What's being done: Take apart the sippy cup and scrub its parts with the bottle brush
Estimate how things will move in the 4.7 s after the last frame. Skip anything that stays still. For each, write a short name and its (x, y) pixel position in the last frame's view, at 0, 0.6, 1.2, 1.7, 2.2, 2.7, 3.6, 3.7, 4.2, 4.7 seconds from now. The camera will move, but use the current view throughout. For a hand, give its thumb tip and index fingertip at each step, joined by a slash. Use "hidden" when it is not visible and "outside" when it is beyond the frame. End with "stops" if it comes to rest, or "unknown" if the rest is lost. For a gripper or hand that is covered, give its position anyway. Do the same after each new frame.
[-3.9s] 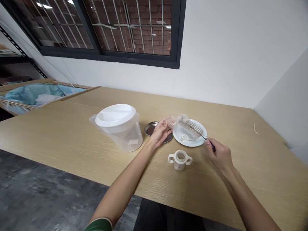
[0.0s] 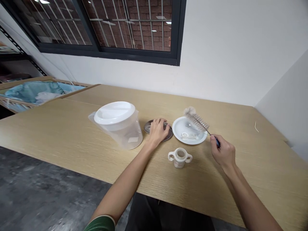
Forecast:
bottle brush with blue handle: (202, 126) (203, 125) (203, 126) (202, 127) (202, 126) (203, 126) (203, 126) (203, 126) (207, 123) (212, 119)
left hand: (168, 124)/(167, 122) (170, 125)/(168, 124) (171, 126)/(170, 125) (173, 127)/(173, 126) (173, 127)/(173, 127) (174, 127)/(173, 127) (174, 128)/(174, 128) (174, 128)/(174, 127) (176, 128)/(176, 127) (190, 130)/(188, 129)
right hand: (212, 138)/(210, 137) (213, 138)/(211, 138) (212, 138)/(211, 138) (212, 138)/(211, 139) (212, 138)/(211, 138) (212, 138)/(211, 138) (212, 138)/(211, 138) (212, 138)/(211, 138) (216, 135)/(215, 136) (221, 133)/(219, 136)

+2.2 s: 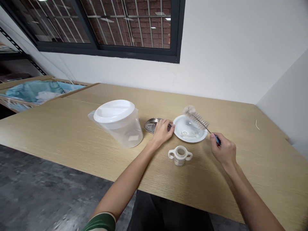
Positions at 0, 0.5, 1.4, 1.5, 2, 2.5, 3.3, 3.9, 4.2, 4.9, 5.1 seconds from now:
bottle brush with blue handle: (202, 124) (203, 124) (203, 124) (203, 124) (207, 121) (212, 117) (213, 117) (194, 126) (201, 122) (200, 123) (198, 125)
clear silicone spout: hidden hidden hidden hidden hidden (184, 128) (191, 124) (173, 120) stops
left hand: (173, 126)/(173, 125) (174, 126)/(174, 125) (174, 126)/(174, 126) (174, 126)/(174, 125) (176, 127)/(176, 125) (190, 128)/(188, 127) (194, 126)/(189, 123) (175, 122)/(170, 120) stops
right hand: (212, 136)/(211, 136) (212, 136)/(211, 136) (212, 136)/(211, 136) (212, 136)/(211, 136) (216, 133)/(215, 134) (221, 131)/(219, 134) (222, 130)/(219, 134) (205, 138)/(203, 136) (209, 135)/(208, 134) stops

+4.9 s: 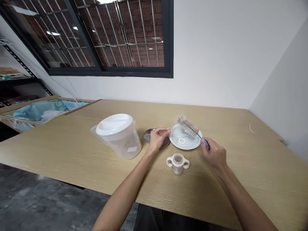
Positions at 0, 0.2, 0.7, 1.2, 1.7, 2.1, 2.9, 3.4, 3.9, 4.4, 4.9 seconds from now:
left hand: (171, 132)/(168, 130) (171, 131)/(167, 130) (171, 131)/(167, 130) (170, 131)/(166, 130) (171, 132)/(167, 130) (171, 132)/(167, 130) (171, 132)/(167, 130) (171, 132)/(168, 129) (172, 133)/(168, 128) (172, 133)/(167, 127) (167, 127)/(168, 128)

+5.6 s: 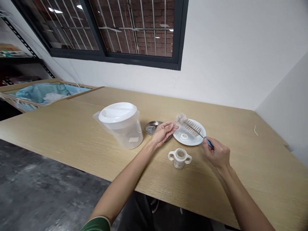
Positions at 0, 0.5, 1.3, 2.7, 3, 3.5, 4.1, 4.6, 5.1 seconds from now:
bottle brush with blue handle: (195, 130) (196, 130) (191, 133) (199, 128) (199, 128) (209, 123) (210, 123) (207, 123) (203, 127)
clear silicone spout: (176, 124) (177, 125) (174, 131) (157, 125) (162, 135) hidden hidden hidden hidden
white screw ring: (184, 136) (184, 136) (184, 136) (184, 136) (184, 136) (184, 136) (186, 136) (183, 124) (174, 124)
left hand: (173, 126)/(174, 123) (177, 129)/(175, 124) (182, 136)/(179, 135) (158, 125)/(161, 124) (162, 127)/(162, 128) (173, 129)/(172, 132) (184, 141)/(187, 135) (184, 128)/(181, 119) (176, 128)/(169, 117)
right hand: (205, 141)/(205, 139) (206, 141)/(206, 139) (203, 143)/(202, 141) (209, 140)/(208, 139) (209, 140)/(209, 139) (218, 136)/(217, 136) (219, 135)/(216, 137) (217, 136)/(214, 136) (211, 138)/(209, 138)

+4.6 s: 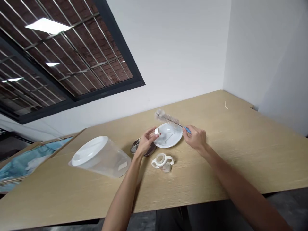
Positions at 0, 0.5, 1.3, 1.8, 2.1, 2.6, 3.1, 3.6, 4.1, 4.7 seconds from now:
bottle brush with blue handle: (174, 122) (173, 127) (172, 129) (172, 128) (170, 132) (171, 129) (171, 130) (169, 132) (170, 132) (171, 129)
white screw ring: (157, 132) (149, 135) (150, 136) (148, 135) (149, 136) (147, 137) (148, 136) (148, 136) (154, 138) (148, 136)
left hand: (158, 135)/(156, 128) (151, 139)/(145, 131) (152, 140)/(147, 132) (151, 140)/(148, 132) (153, 140)/(149, 132) (152, 140)/(149, 132) (152, 140)/(149, 132) (152, 140)/(149, 132) (158, 143)/(154, 134) (152, 141)/(148, 132)
right hand: (185, 129)/(185, 130) (182, 133)/(183, 133) (180, 135)/(182, 134) stops

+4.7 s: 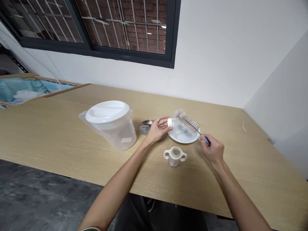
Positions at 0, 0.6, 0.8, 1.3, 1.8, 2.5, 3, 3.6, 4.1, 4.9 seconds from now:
white screw ring: (170, 123) (169, 122) (169, 122) (169, 123) (170, 122) (170, 123) (171, 123) (171, 123) (175, 131) (172, 125)
left hand: (173, 129)/(168, 118) (173, 129)/(168, 118) (173, 129)/(168, 118) (173, 128)/(168, 119) (173, 129)/(169, 120) (173, 129)/(169, 120) (173, 130)/(169, 119) (173, 130)/(169, 119) (178, 136)/(174, 126) (174, 130)/(168, 118)

